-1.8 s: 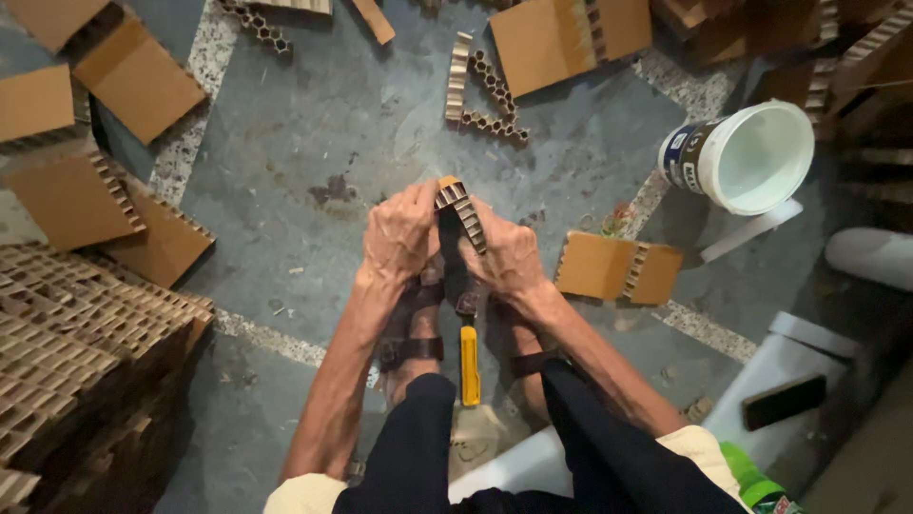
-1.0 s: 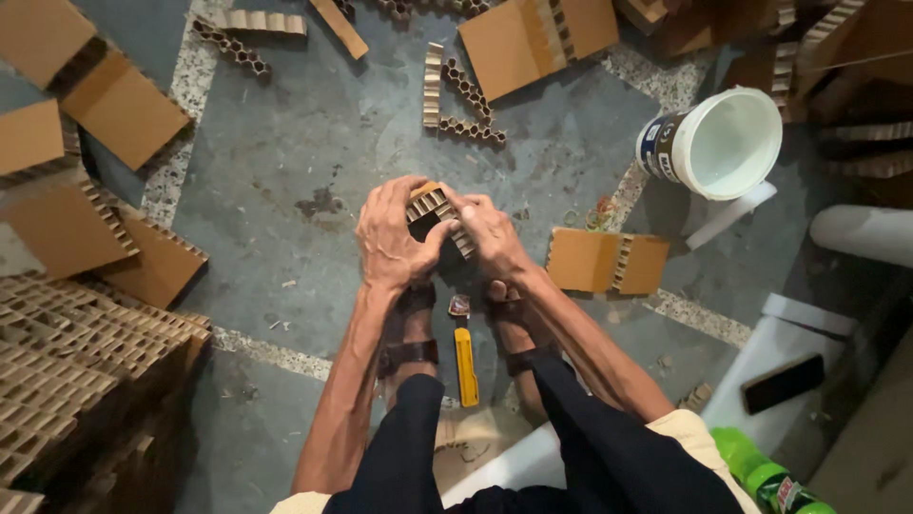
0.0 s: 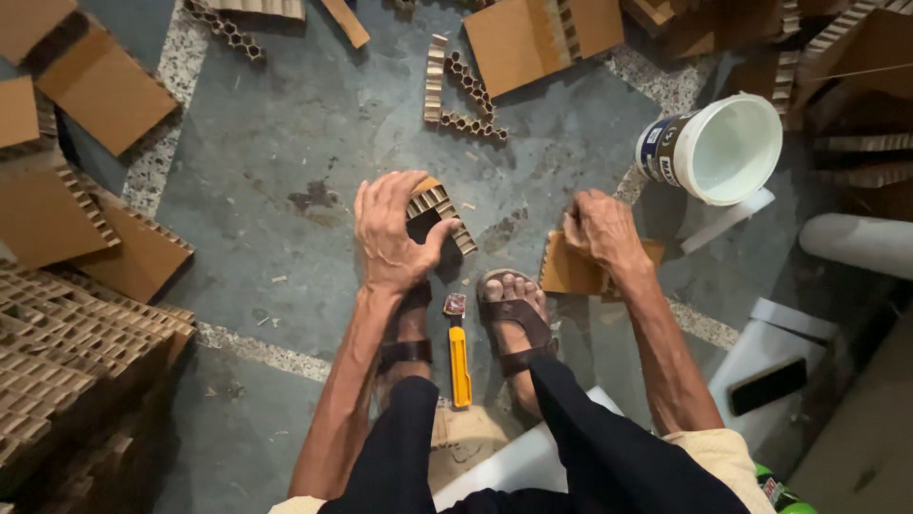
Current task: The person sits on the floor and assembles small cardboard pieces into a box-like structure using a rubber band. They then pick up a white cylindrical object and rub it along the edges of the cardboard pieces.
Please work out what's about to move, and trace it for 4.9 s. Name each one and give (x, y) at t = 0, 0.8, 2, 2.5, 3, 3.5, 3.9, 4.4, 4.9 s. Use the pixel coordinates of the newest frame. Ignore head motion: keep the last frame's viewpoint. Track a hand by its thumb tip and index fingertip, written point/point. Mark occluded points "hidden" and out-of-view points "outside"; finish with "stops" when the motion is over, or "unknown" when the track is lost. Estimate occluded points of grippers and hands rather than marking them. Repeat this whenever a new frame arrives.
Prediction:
folded honeycomb cardboard piece: (437, 204) (437, 204) (425, 204) (425, 204) (426, 209) (457, 199) (460, 193) hidden hidden
folded honeycomb cardboard piece: (546, 34) (546, 34) (546, 34) (546, 34) (546, 34) (546, 34) (546, 34) (546, 34) (555, 10)
thin rubber band: hidden hidden (512, 230) (470, 264) (430, 267) (463, 224) (463, 214) hidden hidden
left hand: (454, 221)/(420, 172) (455, 224)/(421, 175) (441, 265)/(433, 237) (417, 269)/(425, 255) (366, 241)/(393, 187) (452, 233)/(433, 209) (442, 217)/(430, 202) (436, 190)/(389, 129) (427, 205)/(402, 163)
right hand: (568, 218)/(578, 210) (567, 212)/(578, 210) (517, 246)/(518, 229) (514, 268)/(498, 253) (461, 267)/(452, 179) (473, 225)/(493, 206) (475, 216)/(482, 205) (681, 62)/outside (611, 43)/outside

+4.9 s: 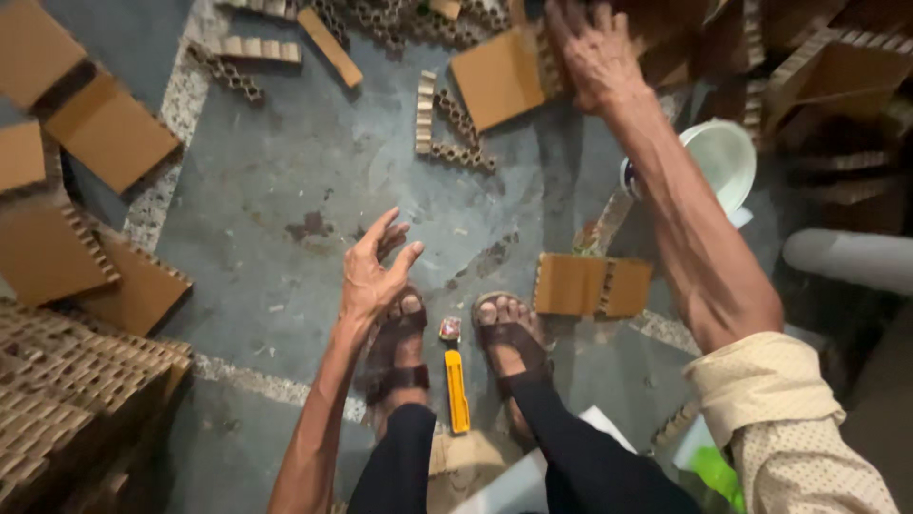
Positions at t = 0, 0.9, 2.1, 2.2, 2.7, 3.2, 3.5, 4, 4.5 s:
folded honeycomb cardboard piece: (531, 69) (393, 196) (390, 223) (390, 224) (392, 232) (392, 228) (399, 234) stops
bunch of honeycomb cardboard scraps: (449, 130) (449, 130) (449, 130) (449, 130) (416, 141) hidden hidden hidden hidden
left hand: (419, 246)/(394, 207) (348, 228)/(354, 196) (404, 232)/(381, 200) (404, 231)/(382, 200) (403, 240)/(387, 212) (405, 235)/(383, 209) (411, 241)/(391, 215) stops
right hand: (584, 95)/(556, 1) (435, 212)/(428, 181) (430, 220)/(425, 187) (429, 208)/(425, 168) (450, 168)/(418, 147) (661, 48)/(665, 41) (570, 234)/(572, 227) (577, 246)/(580, 235) (512, 254)/(515, 250)

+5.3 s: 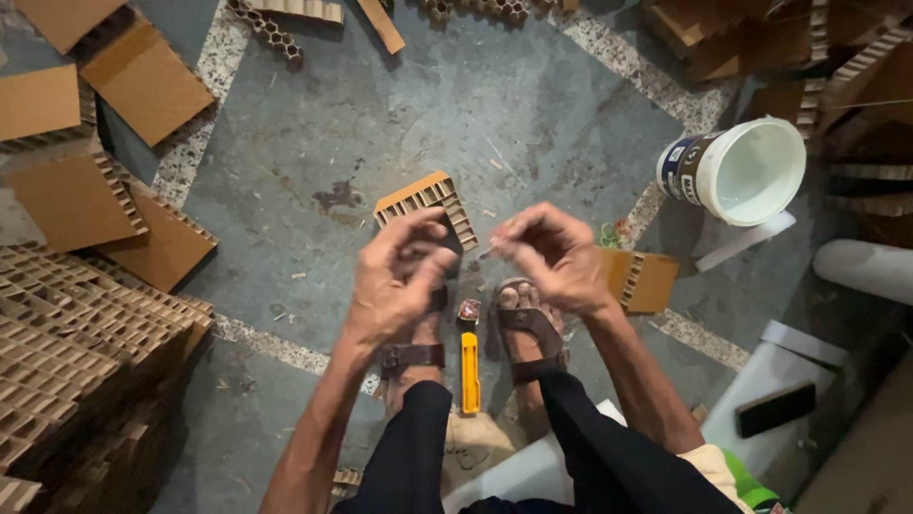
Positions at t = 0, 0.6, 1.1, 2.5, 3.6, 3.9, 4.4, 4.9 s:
folded honeycomb cardboard piece: (434, 198) (434, 198) (442, 199) (490, 223) hidden hidden hidden hidden
folded honeycomb cardboard piece: (628, 280) (628, 280) (628, 280) (628, 280) (628, 280) (612, 273) (478, 210) (478, 207)
thin rubber band: (486, 251) (440, 258) (438, 245) (476, 252) hidden hidden hidden hidden
left hand: (449, 258)/(447, 229) (374, 245)/(397, 192) (402, 221)/(407, 189) (462, 241)/(445, 223) (478, 280)/(466, 250) (480, 278)/(469, 248) (450, 204)/(442, 186) (443, 213)/(423, 189)
right hand: (509, 248)/(514, 240) (507, 258)/(486, 209) (465, 257)/(464, 188) (492, 256)/(496, 238) (617, 267)/(611, 197) (595, 301)/(585, 232) (507, 235)/(561, 155) (512, 216)/(541, 184)

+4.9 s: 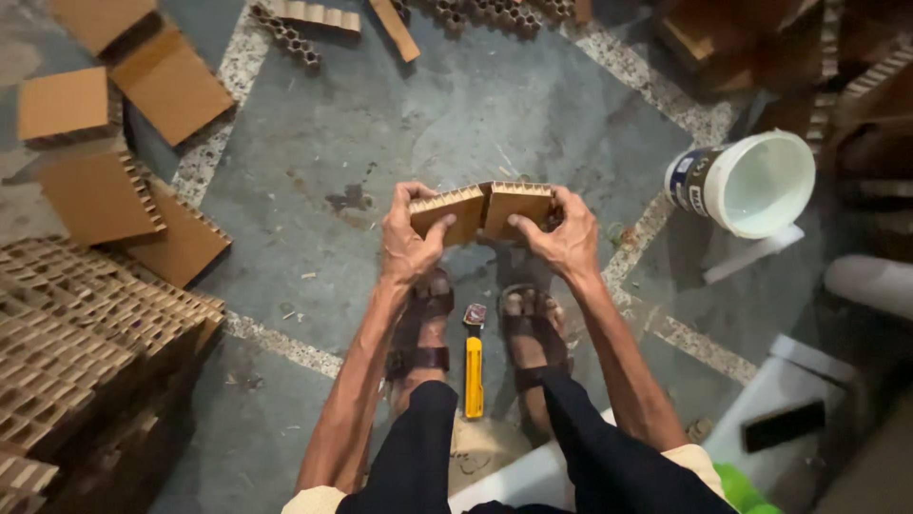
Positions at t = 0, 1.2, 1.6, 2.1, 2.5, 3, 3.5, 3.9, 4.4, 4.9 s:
folded honeycomb cardboard piece: (482, 213) (471, 228) (471, 226) (472, 225) (469, 228) (471, 226) (471, 226) (480, 220) (475, 240) (501, 258)
thin rubber band: hidden (511, 186) (511, 186) (523, 180) (516, 184) (485, 243) (461, 278) (480, 253) (469, 259) (505, 256)
left hand: (448, 219)/(428, 195) (482, 237)/(455, 204) (479, 237)/(455, 202) (482, 241)/(455, 203) (482, 243)/(452, 199) (462, 255)/(467, 240) (408, 258)/(433, 196) (450, 232)/(444, 217) (454, 269)/(429, 215) (210, 100)/(136, 114)
right hand: (516, 222)/(545, 191) (509, 229)/(485, 206) (526, 223)/(509, 201) (520, 180)/(526, 181) (518, 185)/(525, 188) (525, 242)/(522, 238) (496, 282)/(497, 196) (495, 264)/(499, 226) (485, 255)/(490, 239) (553, 243)/(549, 228)

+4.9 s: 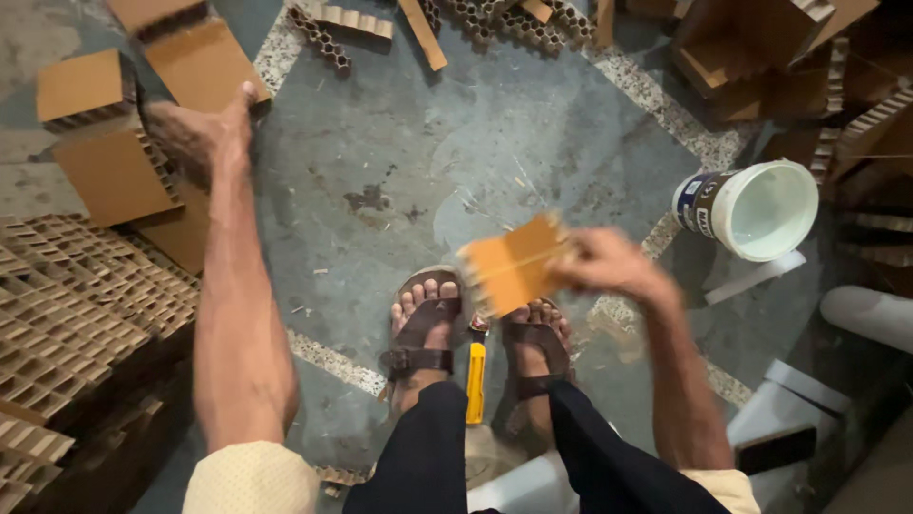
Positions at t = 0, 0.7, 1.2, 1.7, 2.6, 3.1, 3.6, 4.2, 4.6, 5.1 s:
folded honeycomb cardboard piece: (185, 34) (480, 208) (489, 203) (502, 204) (493, 209) (487, 210) (487, 210) (498, 211) (505, 223) (498, 252)
thin rubber band: hidden hidden hidden hidden (578, 237) (520, 264) (475, 267) (484, 254) (491, 255) (485, 274)
left hand: (242, 91)/(168, 99) (449, 224)/(454, 200) (494, 217)/(467, 193) (504, 218)/(476, 191) (502, 221)/(469, 184) (498, 269)/(502, 255) (416, 249)/(440, 180) (457, 233)/(465, 201) (477, 230)/(461, 206) (481, 265)/(472, 218)
right hand: (568, 255)/(564, 240) (506, 226)/(504, 193) (511, 201)/(489, 182) (591, 228)/(591, 218) (589, 235)/(591, 236) (551, 267)/(552, 266) (518, 270)/(529, 189) (511, 272)/(516, 210) (509, 266)/(524, 220) (501, 267)/(506, 253)

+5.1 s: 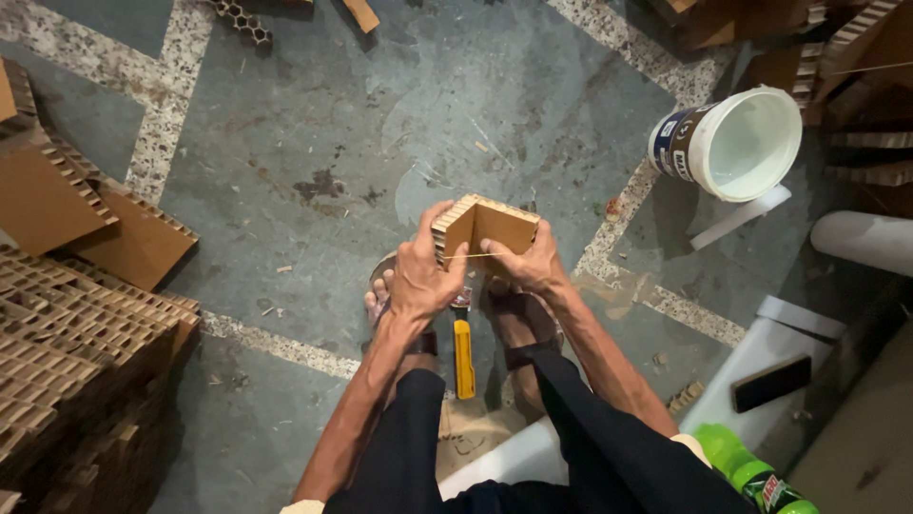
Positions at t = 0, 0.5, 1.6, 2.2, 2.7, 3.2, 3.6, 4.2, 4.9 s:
folded honeycomb cardboard piece: (481, 231) (464, 222) (487, 257) hidden hidden hidden hidden hidden hidden
folded honeycomb cardboard piece: (28, 148) (28, 148) (186, 134) (445, 194) (465, 206) (472, 212) (470, 212) (458, 211) (524, 187)
folded honeycomb cardboard piece: (144, 243) (144, 243) (140, 165) (192, 174) stops
white foam stick: (740, 217) (740, 217) (740, 217) (740, 217) (792, 235) (823, 163) (834, 145) (809, 163) (656, 254)
thin rubber band: (471, 256) (465, 245) (494, 250) hidden hidden hidden hidden hidden hidden
left hand: (464, 247)/(448, 199) (449, 252)/(420, 194) (234, 183)/(154, 180) (370, 244)/(365, 193) (379, 216)/(411, 203) (413, 249)/(430, 225) (431, 256)/(445, 233) (448, 246)/(459, 213) (458, 237)/(467, 195)
right hand: (486, 246)/(492, 230) (480, 245)/(487, 226) (522, 254)/(517, 233) (708, 231)/(671, 221) (823, 258)/(801, 247) (793, 164)/(819, 157) (787, 164)/(815, 156) (810, 159)/(820, 150) (612, 243)/(623, 211)

